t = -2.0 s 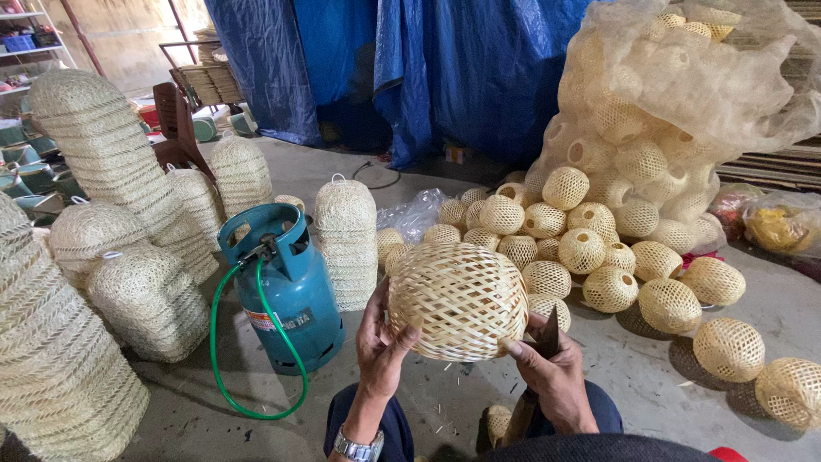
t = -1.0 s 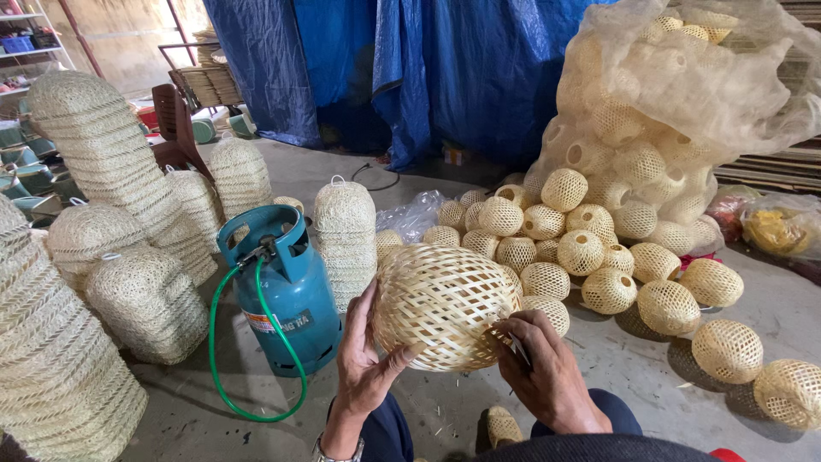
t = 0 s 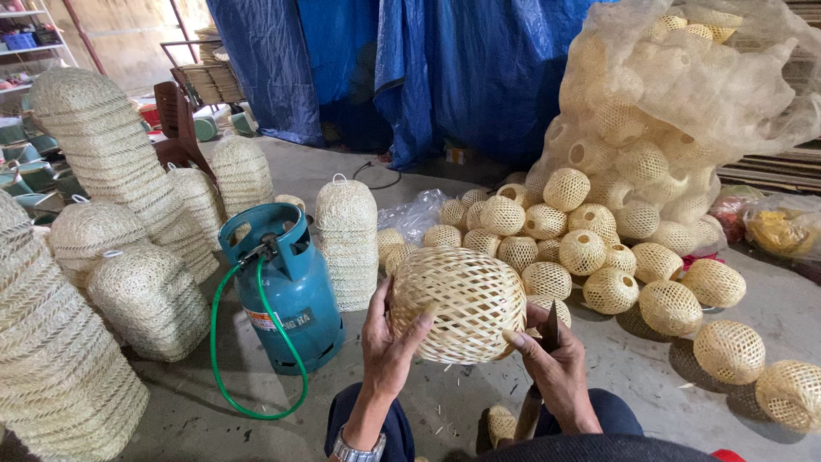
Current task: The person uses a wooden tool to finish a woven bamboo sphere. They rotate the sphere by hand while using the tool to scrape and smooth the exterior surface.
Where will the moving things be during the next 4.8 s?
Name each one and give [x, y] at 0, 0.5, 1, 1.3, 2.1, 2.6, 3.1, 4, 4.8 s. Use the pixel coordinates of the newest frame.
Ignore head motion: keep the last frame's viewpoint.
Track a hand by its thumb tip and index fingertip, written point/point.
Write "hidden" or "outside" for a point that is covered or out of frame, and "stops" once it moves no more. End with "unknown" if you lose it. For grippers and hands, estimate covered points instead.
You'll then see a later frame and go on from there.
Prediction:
woven bamboo sphere: [457, 304] [452, 300] [436, 285] [439, 276] [444, 295] [435, 297] [428, 291] [424, 312] [429, 316]
knife with wooden handle: [541, 366] [532, 365] [530, 357] [530, 347] [554, 350] [534, 345] [510, 341] [559, 349] [512, 354]
left hand: [427, 319]/[402, 274] [407, 308]/[393, 278] [404, 324]/[378, 272] [419, 331]/[385, 273] [392, 320]/[418, 302] [390, 319]/[415, 300] [394, 326]/[379, 277] [369, 323]/[402, 301] [381, 338]/[424, 335]
right hand: [515, 336]/[515, 309] [510, 334]/[506, 308] [509, 321]/[508, 299] [500, 322]/[500, 298] [534, 316]/[542, 290] [491, 345]/[511, 291] [489, 341]/[477, 338] [519, 325]/[525, 303] [495, 307]/[487, 290]

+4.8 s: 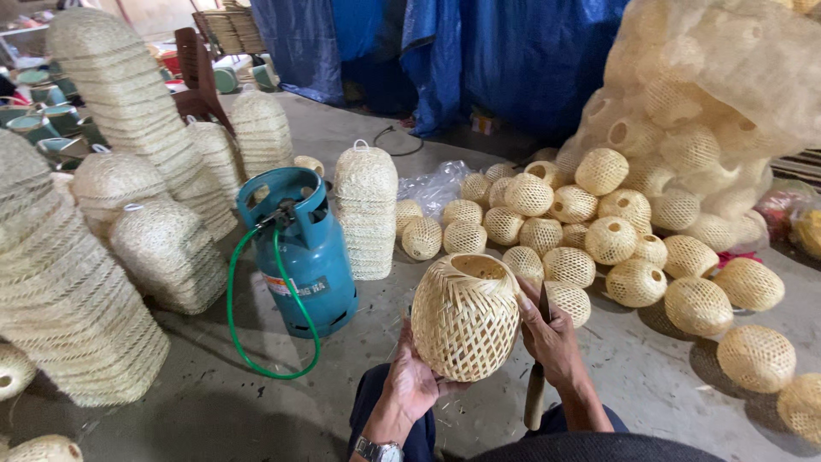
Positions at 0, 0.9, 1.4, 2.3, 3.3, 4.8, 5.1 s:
woven bamboo sphere: [464, 317] [355, 310] [275, 421] outside hidden hidden hidden
woven bamboo sphere: [523, 302] [523, 302] [523, 302] [523, 302] [523, 302] [383, 333] [378, 278]
knife with wooden handle: [540, 353] [502, 330] hidden hidden [375, 317] [433, 320] [456, 310]
left hand: [401, 323]/[445, 323] [331, 340]/[338, 327] [266, 419]/[290, 420] [251, 389]/[247, 381] [319, 413]/[300, 386] [401, 395]/[396, 371] [342, 325]/[317, 304]
right hand: [526, 303]/[517, 283] [482, 292]/[466, 277] [353, 206]/[349, 201] [281, 152]/[287, 153] [356, 307]/[359, 305] [410, 315]/[417, 311] [442, 303]/[437, 276]

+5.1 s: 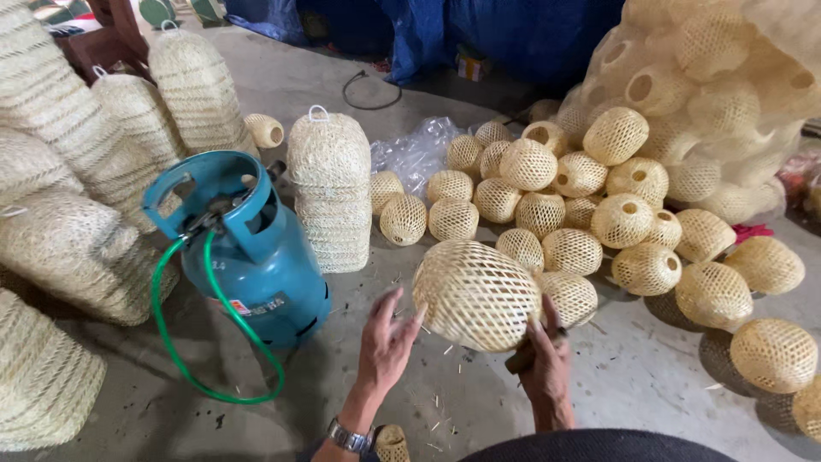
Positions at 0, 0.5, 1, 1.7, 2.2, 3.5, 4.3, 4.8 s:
woven bamboo sphere: [476, 295] [519, 318] [551, 323] [571, 335] [606, 338] [616, 329] [625, 325] [616, 325]
knife with wooden handle: [545, 343] [632, 367] [714, 414] [691, 390] [759, 411] [734, 421] [731, 409] [734, 431]
left hand: [423, 321]/[404, 290] [462, 326]/[449, 290] [468, 312]/[490, 307] [490, 317]/[506, 319] [530, 326]/[539, 305] [545, 323]/[536, 298] [572, 352]/[548, 281] [566, 356]/[548, 294]
right hand: [532, 330]/[534, 299] [595, 354]/[606, 317] [663, 396]/[657, 375] [636, 400]/[634, 375] [707, 396]/[694, 379] [658, 407]/[677, 391] [656, 400]/[677, 378] [694, 404]/[708, 380]

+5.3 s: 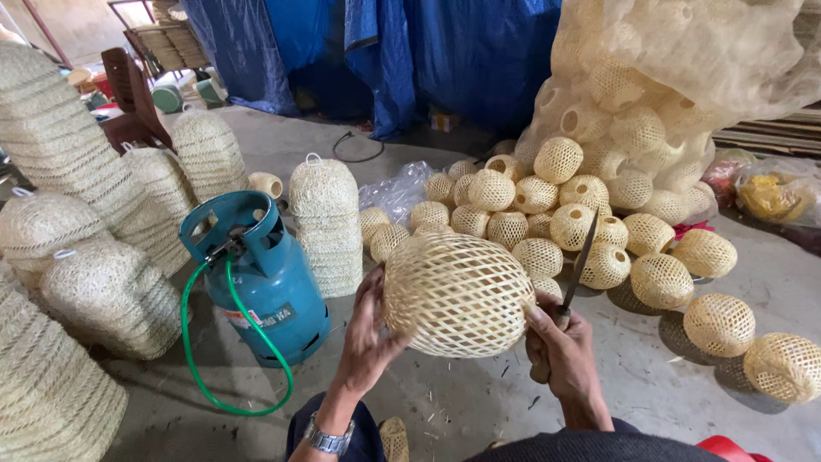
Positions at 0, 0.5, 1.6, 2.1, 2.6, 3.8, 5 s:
woven bamboo sphere: [458, 295] [450, 292] [422, 280] [424, 284] [408, 275] [425, 277] [415, 287]
knife with wooden handle: [567, 302] [539, 334] [509, 357] [521, 365] hidden [490, 343] [488, 348]
left hand: [409, 334]/[385, 270] [410, 315]/[388, 269] [390, 266]/[380, 225] [393, 272]/[382, 228] [383, 266]/[369, 226] [416, 339]/[369, 295] [373, 333]/[357, 295]
right hand: [534, 310]/[525, 298] [550, 304]/[532, 290] [490, 363]/[493, 308] [474, 352]/[460, 302] [535, 306]/[531, 275] [476, 334]/[499, 289] [474, 343]/[505, 291]

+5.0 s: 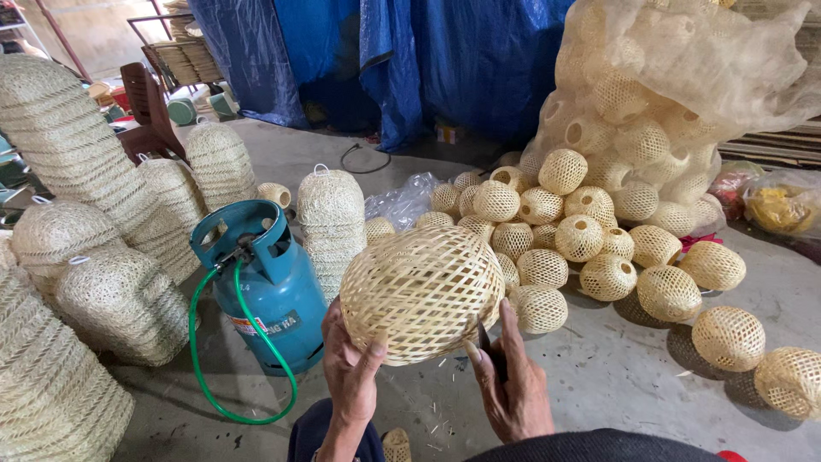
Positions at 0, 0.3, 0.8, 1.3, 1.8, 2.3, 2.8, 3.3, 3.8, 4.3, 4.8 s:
woven bamboo sphere: [421, 295] [421, 295] [414, 298] [420, 296] [425, 303] [435, 306] [428, 315] [427, 313] [442, 320] [417, 343] [409, 336]
knife with wooden handle: [493, 357] [491, 349] [541, 345] [521, 363] [542, 358] [533, 365] [549, 365] [542, 368] [524, 378] [512, 401] [529, 385]
left hand: [379, 339]/[365, 302] [379, 343]/[356, 299] [356, 325]/[348, 281] [364, 327]/[354, 278] [360, 329]/[360, 280] [371, 323]/[380, 293] [353, 324]/[382, 307] [352, 320]/[381, 308] [371, 330]/[412, 319] [379, 335]/[399, 311] [340, 311]/[361, 304]
right hand: [479, 352]/[510, 300] [479, 351]/[494, 304] [526, 340]/[529, 305] [507, 360]/[525, 308] [519, 332]/[516, 305] [506, 317]/[494, 299] [530, 322]/[516, 309] [518, 327]/[511, 314] [514, 320]/[503, 299] [476, 376]/[483, 328] [497, 362]/[501, 332]

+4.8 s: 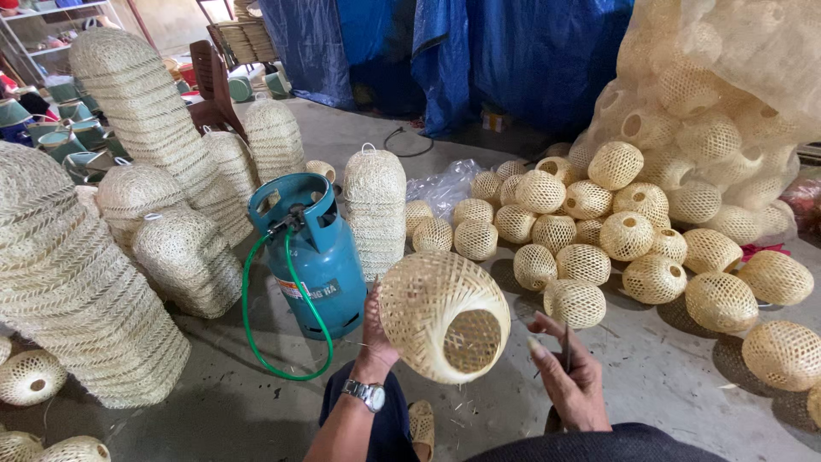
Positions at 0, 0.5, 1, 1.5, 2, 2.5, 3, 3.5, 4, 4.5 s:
woven bamboo sphere: [444, 317] [456, 296] [481, 295] [478, 316] [475, 321] [477, 339] [484, 343] [485, 339] [486, 348] [484, 355]
knife with wooden handle: [563, 376] [552, 369] [555, 366] [561, 382] [544, 402] [581, 388] [569, 392] [559, 395] [564, 433] [559, 435]
left hand: [379, 286]/[399, 281] [393, 297]/[408, 279] [412, 308]/[413, 276] [452, 348]/[424, 283] [442, 351]/[413, 285] [434, 332]/[426, 289] [446, 354]/[431, 284] [452, 361]/[428, 288] [471, 368]/[442, 295] [473, 362]/[442, 292]
right hand: [532, 350]/[538, 322] [529, 326]/[527, 303] [553, 313]/[538, 301] [558, 328]/[550, 340] [543, 348]/[525, 349] [560, 346]/[552, 337] [541, 352]/[545, 320] [531, 363]/[533, 316] [509, 367]/[543, 314] [501, 377]/[533, 313]

